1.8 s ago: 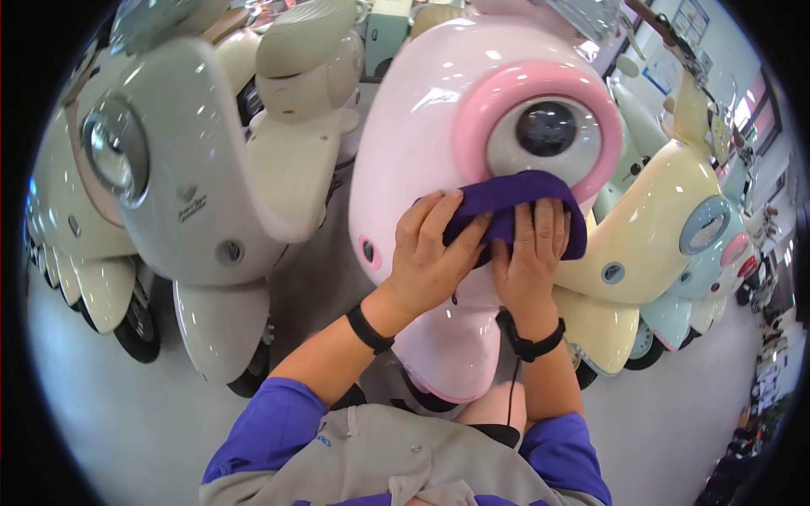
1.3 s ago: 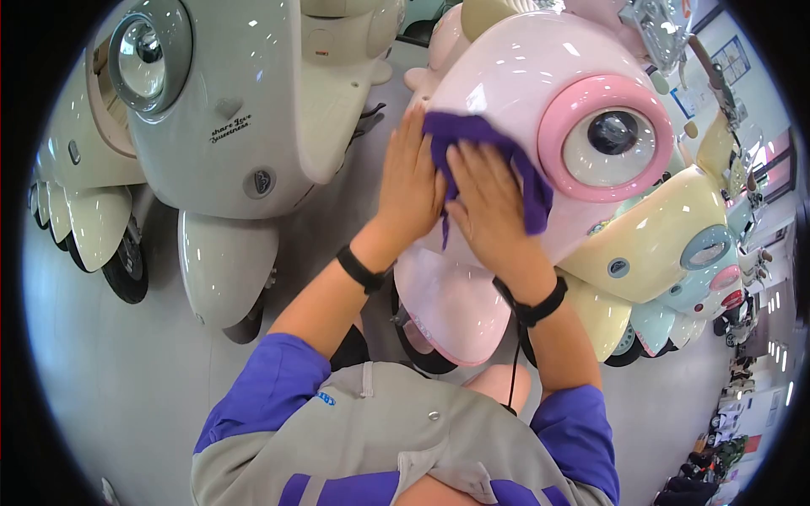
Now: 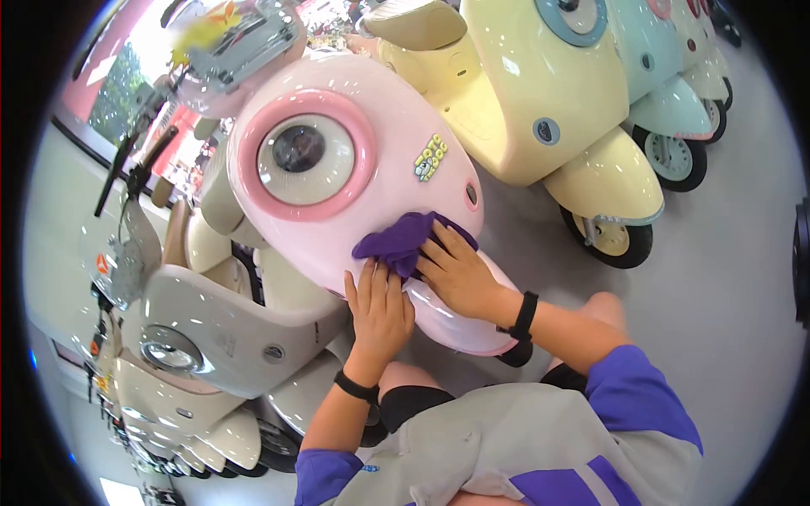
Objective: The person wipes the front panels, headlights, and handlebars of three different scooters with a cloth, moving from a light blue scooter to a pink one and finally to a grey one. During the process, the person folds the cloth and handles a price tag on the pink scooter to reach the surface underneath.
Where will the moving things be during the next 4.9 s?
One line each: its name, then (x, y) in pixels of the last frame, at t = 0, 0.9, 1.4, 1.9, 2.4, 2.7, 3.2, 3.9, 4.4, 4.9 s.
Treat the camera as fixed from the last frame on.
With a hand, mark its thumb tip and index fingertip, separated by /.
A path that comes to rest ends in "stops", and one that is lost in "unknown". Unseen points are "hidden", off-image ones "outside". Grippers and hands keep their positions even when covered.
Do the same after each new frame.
purple cloth: (408, 242) (443, 162) (436, 253) (464, 293) (484, 306) (491, 270) (478, 309) (447, 313) (406, 301) (343, 308)
left hand: (406, 290)/(396, 263) (453, 216)/(459, 191) (422, 301)/(423, 282) (469, 329)/(460, 309) (458, 348)/(466, 325) (479, 301)/(491, 280) (451, 355)/(455, 346) (429, 347)/(425, 341) (423, 328)/(419, 316) (360, 327)/(339, 303)
right hand: (428, 267)/(414, 243) (470, 182)/(464, 137) (449, 285)/(436, 251) (482, 288)/(480, 266) (499, 297)/(499, 268) (482, 247)/(472, 242) (480, 337)/(458, 318) (450, 337)/(434, 322) (406, 326)/(403, 316) (350, 316)/(337, 305)

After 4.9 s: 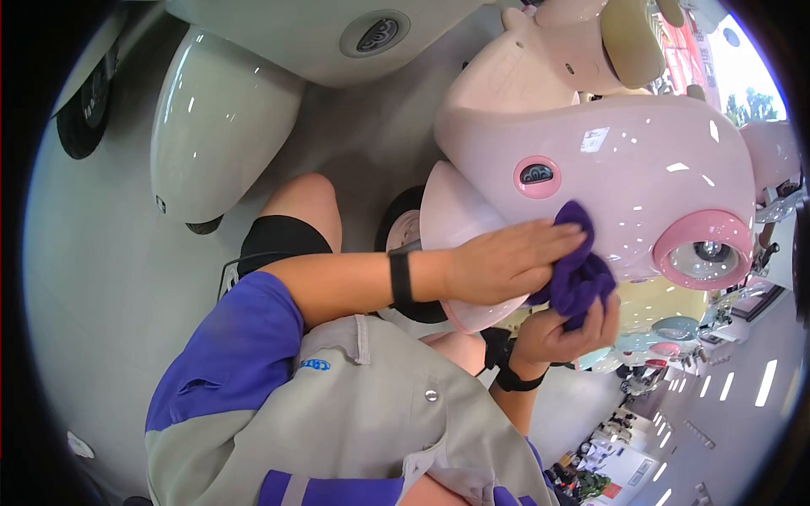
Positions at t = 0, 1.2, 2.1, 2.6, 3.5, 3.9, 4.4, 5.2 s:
purple cloth: (577, 268) (463, 117) (616, 156) (701, 141) (589, 234) (642, 290) (593, 288) (605, 277)
left hand: (534, 270)/(565, 239) (461, 130)/(463, 125) (585, 132)/(607, 107) (672, 121)/(669, 107) (563, 237)/(600, 216) (614, 299)/(639, 295) (566, 286)/(589, 284) (561, 274)/(604, 265)
right hand: (568, 280)/(588, 271) (437, 147)/(442, 124) (578, 183)/(605, 146) (698, 173)/(706, 152) (565, 270)/(585, 255) (621, 296)/(645, 299) (581, 304)/(603, 293) (600, 289)/(627, 290)

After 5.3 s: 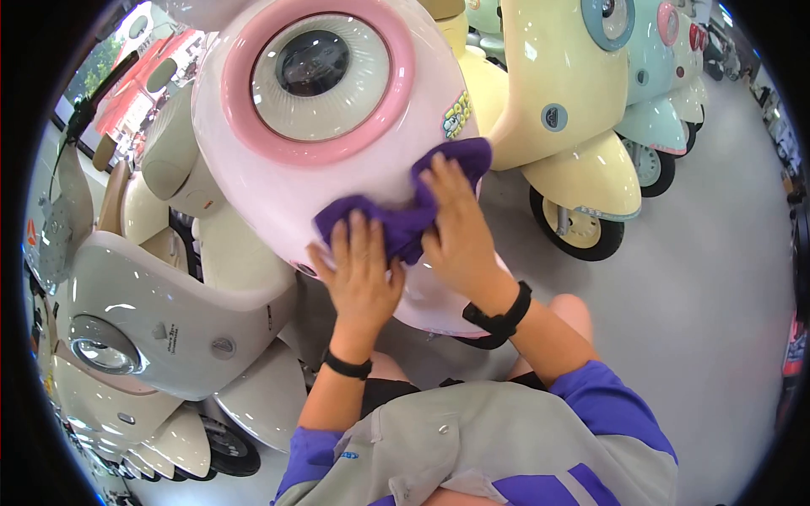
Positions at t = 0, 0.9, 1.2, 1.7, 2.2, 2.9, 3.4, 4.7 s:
purple cloth: (402, 215) (277, 234) (271, 236) (227, 183) (237, 176) (144, 255) hidden hidden
left hand: (388, 262)/(368, 221) (291, 252)/(254, 224) (290, 256)/(253, 232) (251, 216)/(224, 180) (254, 195)/(221, 160) (137, 311)/(143, 275) unknown
right hand: (427, 226)/(424, 176) (326, 259)/(280, 235) (305, 261)/(265, 240) (272, 232)/(234, 204) (288, 240)/(255, 201) (147, 254)/(150, 217) unknown

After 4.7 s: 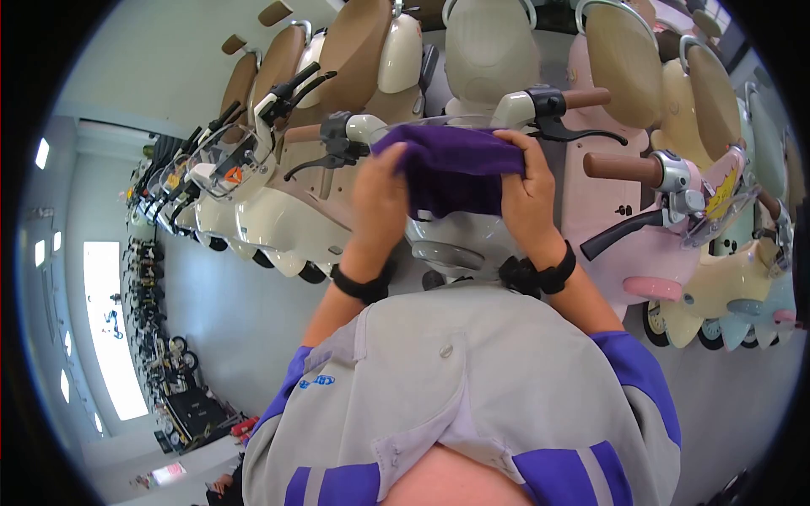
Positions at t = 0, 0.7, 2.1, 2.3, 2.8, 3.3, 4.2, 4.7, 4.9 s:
purple cloth: (452, 170) (461, 154) (426, 184) (410, 195) (483, 183) (395, 150) (396, 144) (427, 141) (481, 143)
left hand: (401, 170)/(397, 147) (439, 194)/(451, 163) (412, 210)/(387, 176) (407, 216)/(388, 184) (463, 213)/(480, 193) (404, 177)/(383, 144) (381, 107)/(407, 124) (428, 100)/(437, 119) (495, 121)/(496, 117)
right hand: (491, 165)/(490, 133) (457, 179)/(484, 143) (422, 218)/(397, 194) (440, 229)/(414, 207) (486, 205)/(499, 173) (419, 176)/(395, 157) (397, 112)/(413, 106) (452, 106)/(463, 101) (504, 100)/(506, 97)

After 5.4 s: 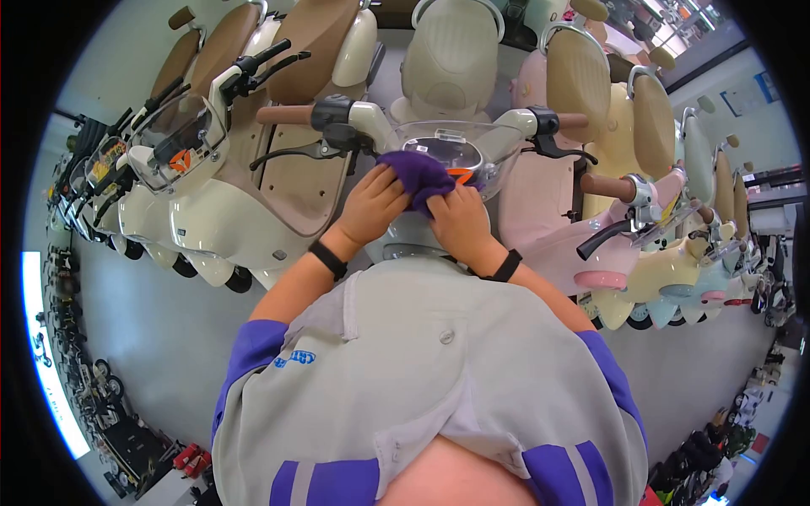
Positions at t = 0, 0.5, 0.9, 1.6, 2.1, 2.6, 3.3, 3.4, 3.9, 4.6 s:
purple cloth: (419, 176) (461, 169) (341, 138) (314, 105) (288, 131) (502, 143) (558, 147) (564, 148) (478, 217) (359, 217)
left hand: (402, 204)/(411, 190) (434, 203)/(444, 188) (333, 168)/(332, 144) (301, 129)/(297, 108) (273, 141)/(274, 117) (477, 182)/(497, 160) (558, 166)/(573, 151) (561, 176)/(576, 163) (461, 237)/(477, 225) (344, 229)/(351, 214)
right hand: (434, 212)/(431, 198) (457, 199)/(462, 179) (362, 173)/(352, 150) (331, 114)/(325, 98) (309, 161)/(292, 140) (504, 176)/(517, 155) (538, 165)/(551, 154) (544, 170)/(556, 161) (469, 233)/(482, 215) (373, 243)/(369, 226)

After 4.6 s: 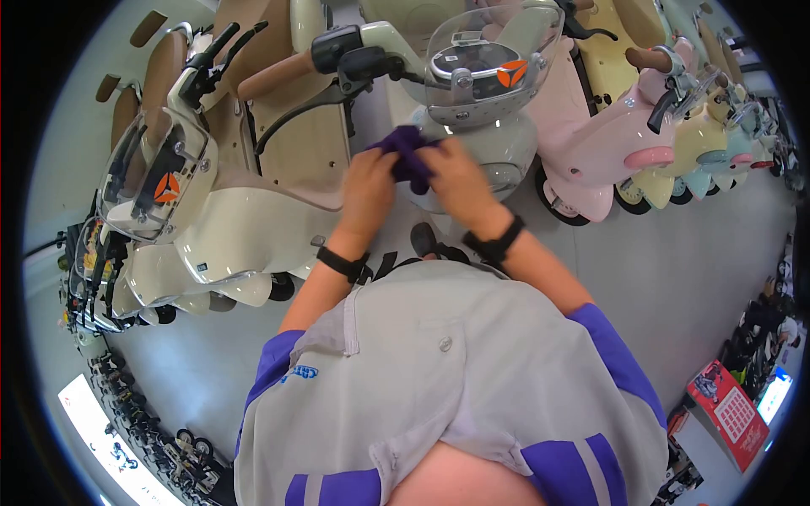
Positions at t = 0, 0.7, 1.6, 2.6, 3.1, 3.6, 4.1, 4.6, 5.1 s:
purple cloth: (406, 154) (521, 135) (516, 138) (479, 153) (469, 170) (467, 205) (483, 215) (506, 203) (513, 180)
left hand: (392, 175)/(397, 154) (513, 181)/(524, 153) (512, 177)/(515, 149) (454, 173)/(454, 154) (458, 208)/(448, 191) (451, 216)/(453, 208) (470, 227)/(474, 226) (490, 217)/(497, 209) (500, 207)/(505, 194)
right hand: (435, 177)/(424, 159) (524, 150)/(534, 133) (524, 155)/(529, 141) (484, 172)/(488, 155) (476, 206)/(469, 200) (477, 213)/(477, 206) (494, 215)/(496, 213) (492, 208)/(514, 192) (505, 184)/(530, 168)

